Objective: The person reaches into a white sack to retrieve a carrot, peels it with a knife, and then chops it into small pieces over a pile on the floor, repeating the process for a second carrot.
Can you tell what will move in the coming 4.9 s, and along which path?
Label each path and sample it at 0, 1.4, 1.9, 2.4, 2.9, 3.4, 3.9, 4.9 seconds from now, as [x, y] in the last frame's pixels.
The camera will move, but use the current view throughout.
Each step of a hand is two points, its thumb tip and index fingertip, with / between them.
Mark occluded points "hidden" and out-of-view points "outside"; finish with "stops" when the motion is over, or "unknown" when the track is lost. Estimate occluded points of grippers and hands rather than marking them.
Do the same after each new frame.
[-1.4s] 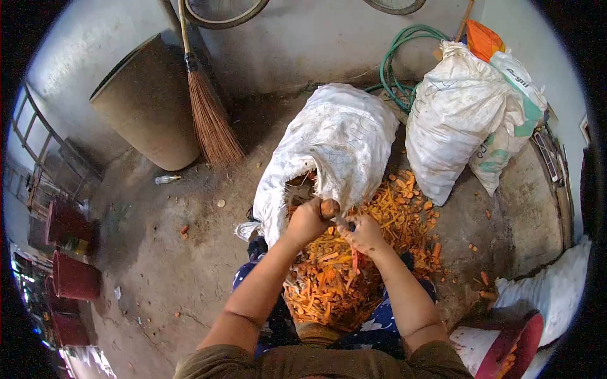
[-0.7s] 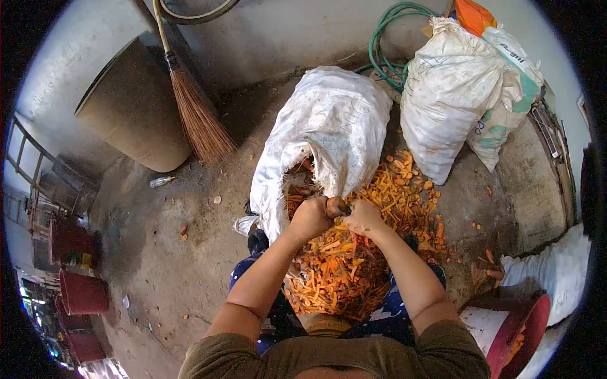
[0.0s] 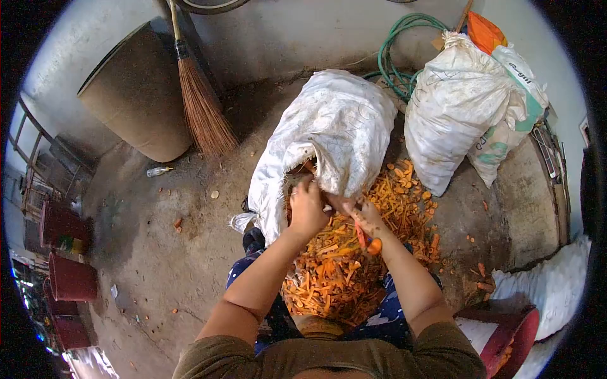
small carrot: [334, 201] [339, 213] [350, 215] [350, 223] [356, 222] [350, 224] [357, 232] [361, 237]
blue-handled knife: [358, 205] [375, 188] [368, 187] [387, 187] [371, 190] [373, 190] [381, 191] [406, 184]
red peeler: [360, 235] [368, 213] hidden hidden hidden hidden hidden hidden
left hand: [325, 203]/[316, 178] [335, 199]/[346, 202] [346, 215]/[355, 215] [340, 214]/[354, 219] [351, 217]/[361, 220] [347, 215]/[356, 221] [354, 221]/[363, 227] [356, 228]/[367, 235]
right hand: [343, 208]/[350, 205] [365, 187]/[376, 182] [366, 191]/[377, 181] [381, 186]/[392, 183] [369, 195]/[382, 190] [369, 195]/[380, 187] [377, 193]/[388, 191] [403, 188]/[414, 192]

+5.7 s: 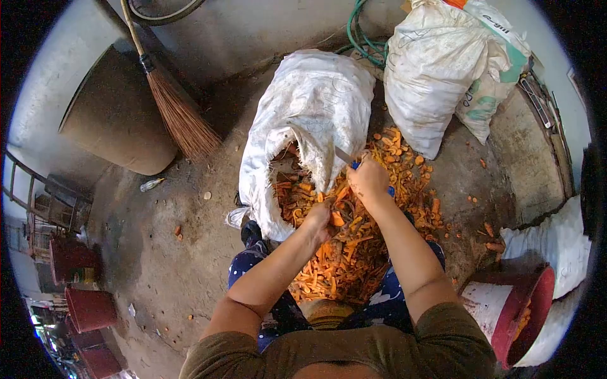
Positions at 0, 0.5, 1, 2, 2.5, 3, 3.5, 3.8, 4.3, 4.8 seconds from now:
blue-handled knife: [352, 163] [352, 164] [382, 152] [389, 152] [349, 163] [386, 150] [348, 166] [381, 153] [346, 166] [388, 150]
right hand: [347, 169]/[365, 167] [346, 168]/[363, 166] [377, 156]/[391, 163] [383, 157]/[397, 165] [344, 169]/[363, 161] [380, 154]/[394, 157] [344, 171]/[357, 163] [374, 155]/[392, 157] [339, 171]/[357, 165] [382, 155]/[395, 159]

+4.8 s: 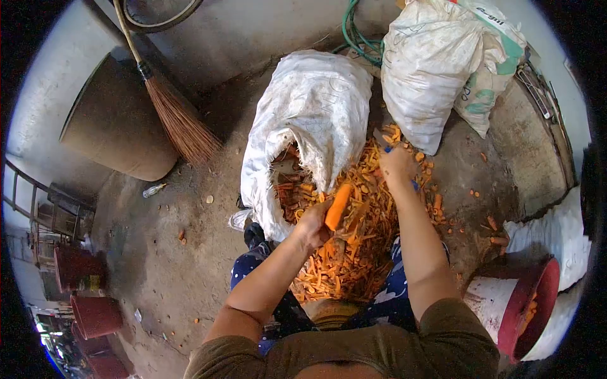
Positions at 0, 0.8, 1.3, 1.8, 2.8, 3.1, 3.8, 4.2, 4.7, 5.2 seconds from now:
small carrot: [339, 207] [342, 213] [332, 202] [341, 212] [470, 213] [541, 302] hidden hidden hidden hidden
blue-handled knife: [386, 147] [370, 155] [345, 164] [378, 150] [467, 250] [521, 318] [483, 237] [387, 192] [380, 169] [386, 193]
red peeler: hidden hidden hidden hidden [488, 243] [532, 307] [497, 221] [391, 181] [389, 157] [382, 194]
left hand: [329, 197]/[344, 200] [336, 202]/[350, 207] [323, 197]/[341, 196] [334, 202]/[348, 206] [342, 215]/[344, 210] [334, 229]/[333, 231] [293, 203]/[289, 199] [296, 169]/[293, 173] [300, 151]/[295, 151] [313, 197]/[314, 191]
right hand: [380, 152]/[393, 155] [363, 157]/[378, 156] [338, 168]/[354, 162] [372, 155]/[386, 156] [484, 228]/[479, 213] [542, 307]/[543, 302] [499, 206]/[494, 199] [390, 162]/[373, 166] [385, 138]/[378, 150] [361, 170]/[360, 173]

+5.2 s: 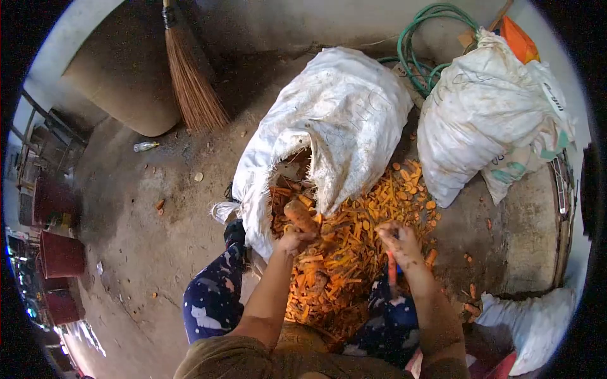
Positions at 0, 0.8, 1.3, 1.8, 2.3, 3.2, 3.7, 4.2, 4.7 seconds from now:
large carrot: [301, 218] [321, 261] [348, 254] [344, 292] [341, 249] [341, 275] [339, 255] [346, 261] [351, 283]
blue-handled knife: [396, 265] [341, 281] [368, 267] [380, 244] [373, 256] [377, 233] [380, 230] [375, 236] [421, 222]
red peeler: [392, 265] [348, 320] [363, 307] [366, 298] [368, 289] hidden hidden hidden hidden
left hand: [312, 231]/[315, 222] [317, 275]/[317, 259] [339, 269]/[341, 255] [326, 304]/[341, 290] [325, 258]/[317, 223] [340, 284]/[342, 265] [333, 242]/[346, 246] [338, 254]/[348, 255] [345, 272]/[354, 278]
right hand: [380, 230]/[376, 229] [331, 289]/[359, 294] [359, 275]/[384, 282] [371, 257]/[373, 264] [347, 263]/[355, 260] [367, 243]/[376, 245] [369, 235]/[384, 226] [366, 241]/[388, 234] [417, 228]/[428, 237]

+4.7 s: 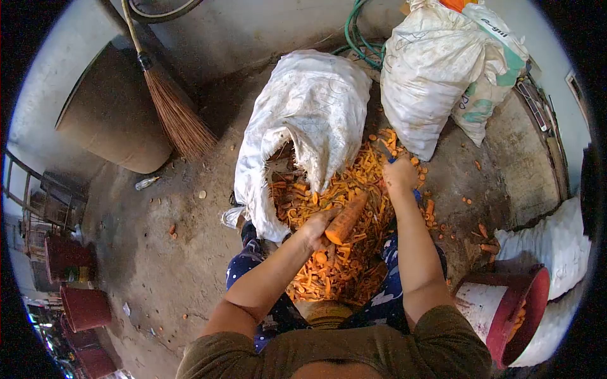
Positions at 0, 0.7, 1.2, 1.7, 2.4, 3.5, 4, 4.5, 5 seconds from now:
large carrot: [346, 218] [330, 199] [345, 212] [345, 215] [350, 221] [340, 210] [343, 214] [337, 210] [341, 213]
blue-handled knife: [389, 156] [363, 175] [353, 174] [399, 156] [378, 164] [390, 158] [355, 176] [375, 163] [355, 175]
left hand: [338, 209]/[348, 214] [319, 190]/[334, 192] [337, 201]/[352, 204] [337, 206]/[352, 211] [341, 207]/[354, 213] [334, 201]/[347, 205] [337, 205]/[351, 206] [330, 204]/[343, 207] [335, 204]/[350, 205]
right hand: [387, 162]/[401, 167] [355, 184]/[370, 181] [351, 181]/[367, 165] [396, 161]/[407, 167] [374, 165]/[389, 164] [387, 160]/[400, 161] [353, 180]/[365, 171] [370, 165]/[383, 162] [352, 180]/[367, 169]

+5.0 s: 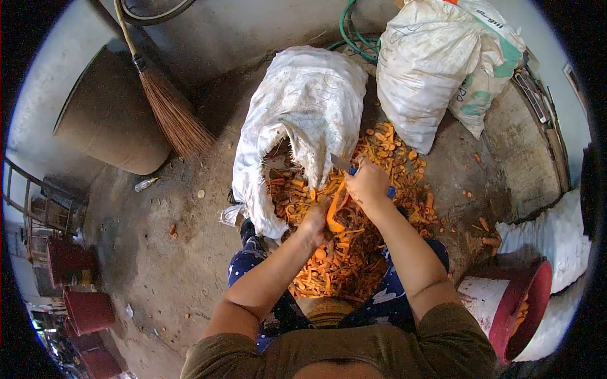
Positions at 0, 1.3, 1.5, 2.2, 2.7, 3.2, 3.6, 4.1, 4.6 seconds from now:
blue-handled knife: [349, 169] [351, 168] [350, 168] [354, 168] [361, 163] [371, 157] [351, 169] [393, 148] [349, 169]
right hand: [347, 174]/[362, 162] [345, 173]/[361, 167] [346, 173]/[359, 167] [350, 173]/[363, 167] [355, 164]/[368, 161] [365, 160]/[379, 156] [346, 175]/[360, 166] [389, 154]/[402, 160] [347, 174]/[359, 167]

